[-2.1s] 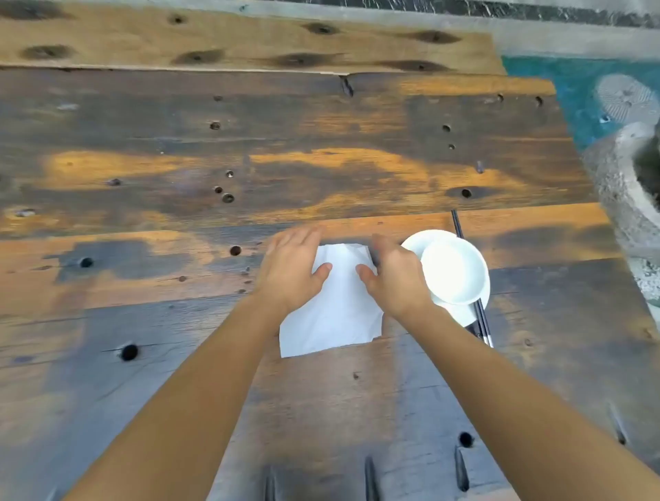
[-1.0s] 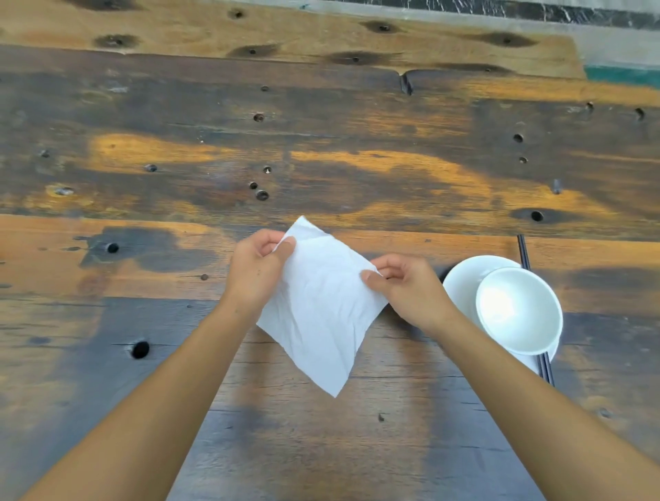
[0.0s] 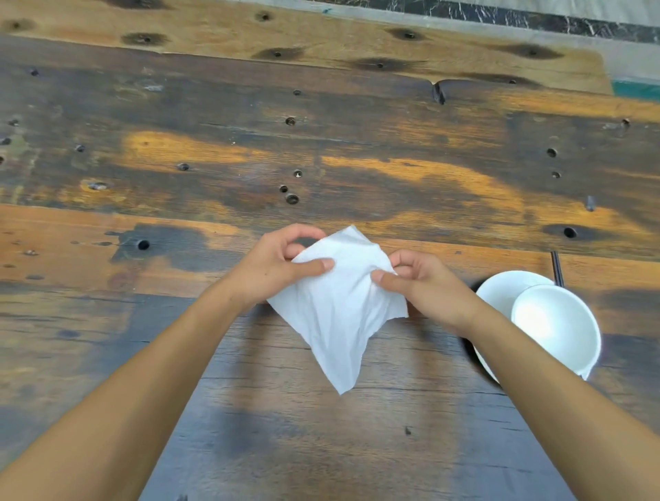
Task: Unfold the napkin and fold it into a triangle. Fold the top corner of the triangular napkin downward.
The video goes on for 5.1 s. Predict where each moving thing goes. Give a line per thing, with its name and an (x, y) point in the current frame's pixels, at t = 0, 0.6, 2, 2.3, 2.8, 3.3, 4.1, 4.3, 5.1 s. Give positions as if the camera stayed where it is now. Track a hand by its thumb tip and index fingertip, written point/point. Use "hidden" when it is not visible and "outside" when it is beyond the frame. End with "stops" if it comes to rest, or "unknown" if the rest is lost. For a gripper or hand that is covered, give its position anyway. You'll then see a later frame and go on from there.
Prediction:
white paper napkin: (340, 302) (324, 317) (340, 327) (346, 319) (344, 331) (344, 334) (341, 334) (341, 336) (346, 377)
left hand: (330, 263)/(328, 241) (280, 295)/(281, 284) (267, 316)/(272, 309) (266, 305)/(277, 304) (260, 312)/(269, 310) (270, 302)/(279, 289) (324, 383)/(329, 367) (326, 383)/(331, 367) (342, 340)/(340, 339)
right hand: (373, 275)/(377, 277) (388, 321)/(387, 299) (414, 322)/(410, 311) (425, 317)/(409, 310) (429, 322)/(415, 321) (435, 322)/(422, 304) (356, 379)/(352, 364) (353, 386)/(350, 374) (357, 342)/(360, 339)

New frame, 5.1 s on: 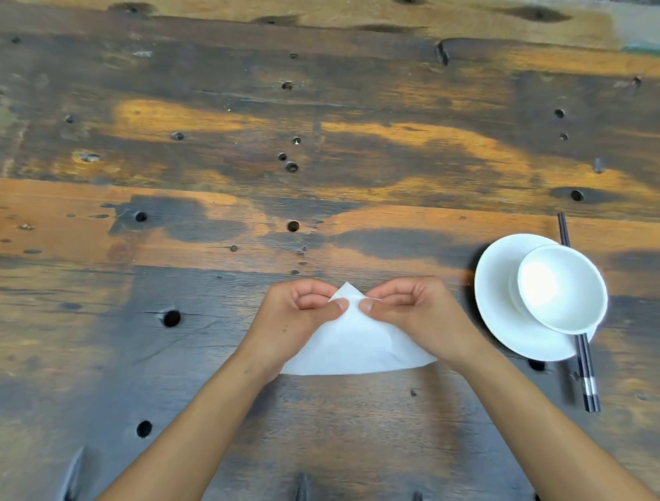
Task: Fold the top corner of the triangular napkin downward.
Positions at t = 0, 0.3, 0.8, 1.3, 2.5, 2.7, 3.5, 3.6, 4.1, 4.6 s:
white paper napkin: (351, 341) (353, 330) (361, 327) (362, 328) (351, 337) (352, 339) (358, 335) (360, 335) (370, 329) (358, 308)
left hand: (346, 304)/(345, 303) (340, 289)/(343, 288) (346, 293)/(348, 295) (351, 297)/(352, 299) (344, 298)/(346, 295) (343, 297)/(345, 294) (350, 288)/(347, 270) (351, 288)/(349, 271) (347, 334)/(358, 308) (363, 352)/(353, 308)
right hand: (362, 305)/(365, 303) (366, 288)/(362, 290) (371, 286)/(365, 286) (370, 289)/(363, 286) (360, 296)/(356, 282) (359, 292)/(354, 282) (359, 290)/(361, 272) (360, 290)/(363, 269) (362, 280)/(363, 267) (376, 286)/(383, 257)

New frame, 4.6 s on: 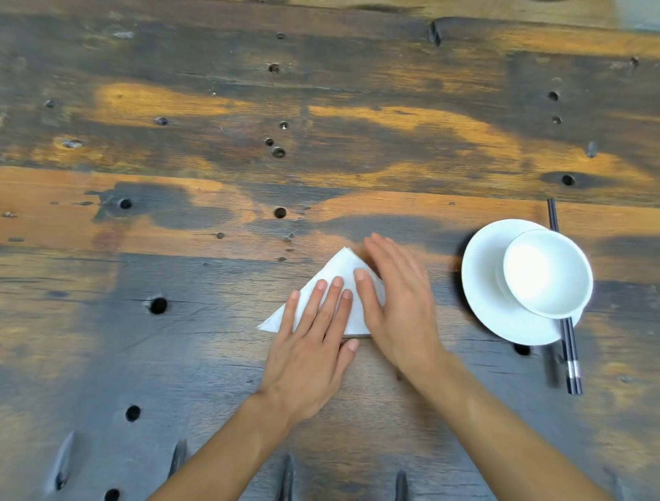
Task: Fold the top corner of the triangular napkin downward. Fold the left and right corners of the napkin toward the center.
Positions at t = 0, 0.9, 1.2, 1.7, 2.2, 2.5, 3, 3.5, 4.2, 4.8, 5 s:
white paper napkin: (345, 294) (349, 303) (347, 304) (344, 303) (344, 306) (346, 303) (340, 303) (338, 302) (338, 325) (331, 319) (332, 319)
left hand: (350, 338)/(341, 294) (310, 346)/(293, 299) (298, 355)/(274, 307) (321, 365)/(302, 318) (333, 352)/(325, 301) (345, 318)/(338, 274) (289, 301)/(273, 260) (349, 360)/(348, 322) (327, 347)/(327, 323) (325, 345)/(323, 318) (326, 343)/(323, 315)
right hand: (362, 272)/(369, 243) (378, 356)/(416, 300) (375, 360)/(416, 300) (342, 377)/(375, 314) (329, 360)/(362, 294) (331, 328)/(354, 268) (359, 318)/(389, 270) (362, 308)/(396, 269) (353, 317)/(378, 287) (353, 322)/(368, 305) (353, 323)/(364, 314)

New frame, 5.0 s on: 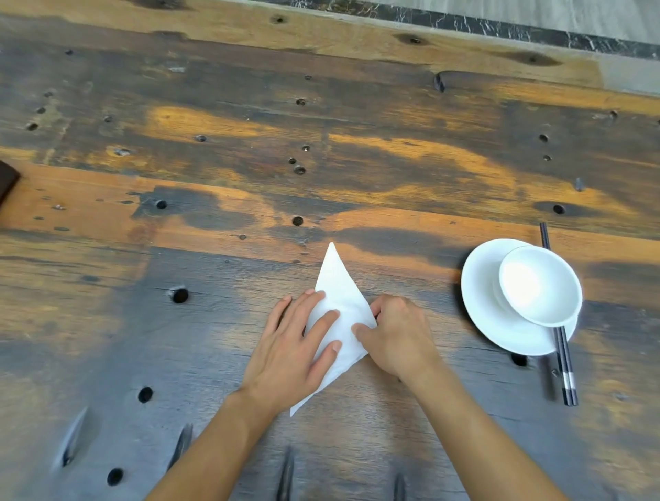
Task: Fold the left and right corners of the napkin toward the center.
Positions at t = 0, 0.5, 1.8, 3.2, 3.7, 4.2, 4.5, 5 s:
white paper napkin: (339, 318) (356, 311) (355, 320) (355, 336) stops
left hand: (333, 339)/(331, 315) (342, 306)/(312, 261) (333, 302)/(338, 292) (337, 352)/(336, 315) (337, 393)/(334, 325) (334, 392)/(335, 317) (336, 394)/(324, 299) (338, 397)/(323, 297)
right hand: (359, 323)/(369, 316) (372, 316)/(368, 311) (407, 305)/(400, 299) (409, 314)/(400, 309) (408, 312)/(399, 309) (412, 314)/(401, 308) (397, 327)/(397, 296) (344, 352)/(374, 301)

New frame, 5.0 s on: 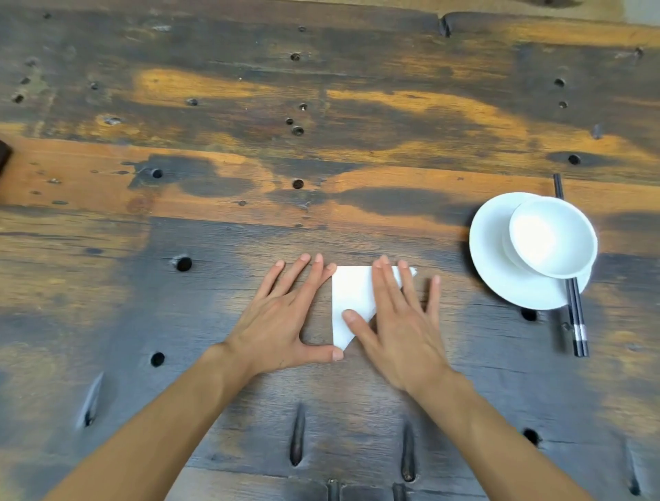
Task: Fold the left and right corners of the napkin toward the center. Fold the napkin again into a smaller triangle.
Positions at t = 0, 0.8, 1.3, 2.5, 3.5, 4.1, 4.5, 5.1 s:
white paper napkin: (357, 294) (359, 293) (353, 294) (403, 285) (386, 290) (384, 290) (376, 288) (372, 283)
left hand: (345, 355)/(327, 259) (346, 354)/(327, 258) (346, 353)/(326, 259) (376, 333)/(382, 285) (398, 327)/(391, 271) (375, 320)/(353, 275) (390, 353)/(379, 311) (365, 316)/(360, 306)
right hand: (350, 310)/(379, 261) (367, 304)/(403, 256) (341, 345)/(356, 278) (359, 321)/(371, 270) (363, 314)/(383, 256) (382, 317)/(406, 263) (408, 327)/(409, 294) (388, 295)/(393, 282)

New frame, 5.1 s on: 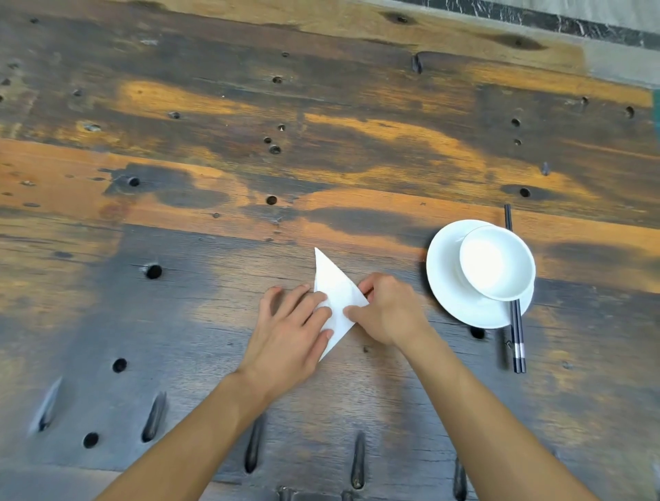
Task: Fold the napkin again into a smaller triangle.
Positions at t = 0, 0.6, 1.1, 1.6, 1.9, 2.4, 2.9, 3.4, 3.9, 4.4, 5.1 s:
white paper napkin: (335, 297) (338, 283) (341, 280) (340, 283) (338, 289) (340, 281) (345, 290) (336, 301) (340, 291) (342, 290) (346, 292)
left hand: (326, 329)/(322, 319) (331, 293)/(324, 260) (330, 282)/(331, 273) (330, 284)/(332, 275) (327, 287)/(329, 273) (327, 285)/(335, 273) (339, 287)/(337, 281) (326, 291)/(335, 285) (336, 271)/(346, 282) (346, 300)/(347, 281) (351, 312)/(352, 289)
right hand: (349, 310)/(355, 297) (361, 294)/(355, 281) (370, 291)/(363, 275) (373, 292)/(365, 279) (374, 287)/(366, 276) (367, 282)/(365, 269) (369, 290)/(361, 272) (370, 293)/(363, 284) (376, 283)/(368, 277) (380, 286)/(369, 278) (372, 278)/(370, 277)

